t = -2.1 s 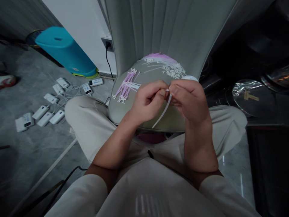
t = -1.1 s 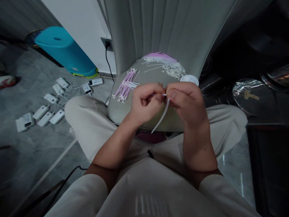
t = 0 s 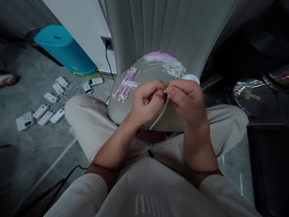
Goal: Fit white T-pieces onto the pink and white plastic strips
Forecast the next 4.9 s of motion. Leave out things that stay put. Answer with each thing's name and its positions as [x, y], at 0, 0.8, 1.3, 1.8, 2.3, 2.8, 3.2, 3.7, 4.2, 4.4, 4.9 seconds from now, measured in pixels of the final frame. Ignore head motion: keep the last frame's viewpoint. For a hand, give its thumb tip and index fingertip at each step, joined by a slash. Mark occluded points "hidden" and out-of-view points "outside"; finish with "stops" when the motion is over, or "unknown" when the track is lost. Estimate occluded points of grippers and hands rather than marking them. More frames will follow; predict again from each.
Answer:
white and pink strips joined by a T-piece: [168, 98] [166, 96] [166, 95] [166, 95] [166, 95] [166, 95] [168, 95] [171, 98] [182, 96] [185, 91] [185, 92]
pink plastic strip: [164, 91] [163, 88] [163, 88] [163, 88] [163, 87] hidden hidden hidden [172, 86] [176, 86] [163, 75]
left hand: [165, 88]/[164, 100] [163, 86]/[165, 97] [163, 87]/[164, 96] [162, 85]/[166, 96] [162, 85]/[166, 97] [163, 86]/[165, 97] [165, 89]/[164, 98] [158, 89]/[155, 95] [172, 95]/[179, 87] [170, 92]/[187, 73] [156, 68]/[160, 67]
right hand: [162, 86]/[177, 101] [163, 83]/[172, 100] [162, 80]/[173, 99] [164, 83]/[173, 100] [163, 80]/[172, 99] [161, 80]/[172, 99] [161, 82]/[177, 99] [166, 83]/[180, 100] [182, 75]/[190, 100] [191, 63]/[191, 95] [183, 78]/[188, 99]

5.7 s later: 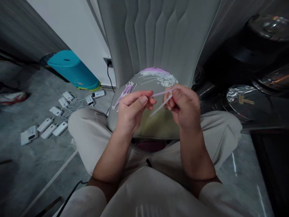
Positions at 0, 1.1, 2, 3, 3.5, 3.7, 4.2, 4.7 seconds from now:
white and pink strips joined by a T-piece: [170, 96] [160, 103] [167, 113] [157, 118] [158, 119] [158, 118] stops
pink plastic strip: [156, 95] [156, 100] [155, 103] [150, 114] [150, 113] [151, 112] [150, 112] [149, 111]
left hand: [148, 96]/[151, 93] [151, 105]/[161, 99] [154, 105]/[158, 105] [149, 111]/[154, 117] [149, 111]/[155, 116] [149, 112]/[154, 115] [151, 110]/[155, 116] [148, 111]/[151, 116]
right hand: [170, 87]/[172, 106] [156, 103]/[167, 115] [162, 104]/[173, 116] [150, 108]/[162, 120] [151, 110]/[163, 121] [150, 109]/[163, 120] [151, 109]/[163, 120] [152, 108]/[162, 121]

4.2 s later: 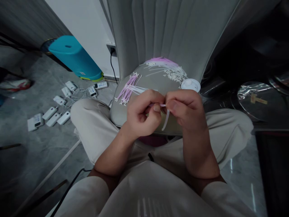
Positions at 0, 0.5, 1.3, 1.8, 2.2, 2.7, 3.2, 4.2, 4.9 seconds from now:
white and pink strips joined by a T-piece: [168, 112] [168, 111] [173, 106] [171, 104] [170, 103] [172, 103] [174, 105] [180, 107] [181, 92]
pink plastic strip: [161, 105] [159, 104] [165, 100] [165, 98] [165, 97] [167, 98] [169, 99] [173, 100] [163, 86]
left hand: [162, 103]/[166, 110] [160, 103]/[161, 110] [164, 100]/[170, 103] [165, 98]/[168, 102] [164, 98]/[165, 100] [165, 100]/[168, 103] [167, 101]/[171, 105] [170, 102]/[173, 104] [159, 92]/[155, 91]
right hand: [161, 102]/[174, 116] [163, 101]/[173, 117] [171, 91]/[181, 113] [165, 91]/[180, 109] [166, 91]/[180, 109] [167, 92]/[181, 109] [168, 93]/[184, 109] [176, 96]/[189, 110] [182, 81]/[187, 102]

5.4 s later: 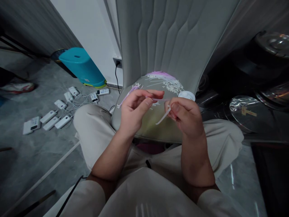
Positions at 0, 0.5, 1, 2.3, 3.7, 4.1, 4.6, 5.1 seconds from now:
white and pink strips joined by a T-piece: [169, 108] [170, 106] [161, 107] [170, 101] [171, 112] [171, 112] [171, 112] [168, 110]
pink plastic strip: [156, 99] [154, 97] [152, 103] [149, 105] [148, 107] [148, 107] [148, 107] hidden
left hand: [152, 98]/[152, 98] [152, 96]/[156, 95] [158, 103]/[164, 103] [151, 105]/[152, 103] [186, 193]/[185, 194] [175, 192]/[173, 200] [133, 124]/[134, 121] [150, 105]/[149, 105]
right hand: [171, 100]/[173, 117] [169, 100]/[174, 113] [161, 101]/[169, 117] [168, 105]/[167, 103] [162, 162]/[161, 166] [164, 179]/[156, 182] [182, 131]/[181, 128] [174, 113]/[174, 112]

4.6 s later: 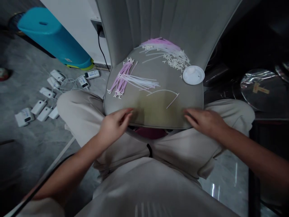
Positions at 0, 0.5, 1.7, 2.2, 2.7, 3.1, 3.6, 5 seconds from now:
white and pink strips joined by a T-piece: [177, 94] [171, 92] [171, 93] [162, 100] [173, 101] [173, 87] [162, 73] [163, 79]
pink plastic strip: [146, 90] hidden [148, 87] [154, 90] [160, 94] [163, 89] [163, 87] [164, 89]
left hand: [129, 112]/[131, 108] [148, 87]/[147, 88] [148, 86]/[152, 88] unknown
right hand: [187, 116]/[185, 112] [178, 95]/[177, 94] [180, 97]/[179, 99] [164, 93]/[170, 93] [173, 86]/[170, 93] [171, 82]/[171, 90] [169, 83]/[170, 91] [169, 87]/[169, 91]

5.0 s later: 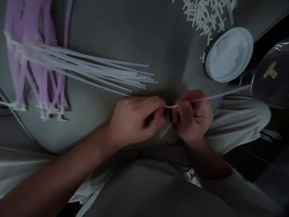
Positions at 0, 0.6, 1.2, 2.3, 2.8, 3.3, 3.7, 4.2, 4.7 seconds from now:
white and pink strips joined by a T-piece: [180, 105] [177, 106] [176, 106] [173, 107] [172, 107] [172, 107] [171, 107] [174, 107] [174, 107]
left hand: [158, 109]/[162, 114] [161, 108]/[165, 111] [159, 110]/[157, 118] stops
right hand: [181, 99]/[178, 104] [177, 101]/[174, 105] [176, 102]/[172, 106] [170, 103]/[167, 105] [170, 104]/[167, 105] [169, 103]/[167, 106] [166, 104]/[166, 106] [172, 103]/[170, 104] [174, 103]/[171, 105]

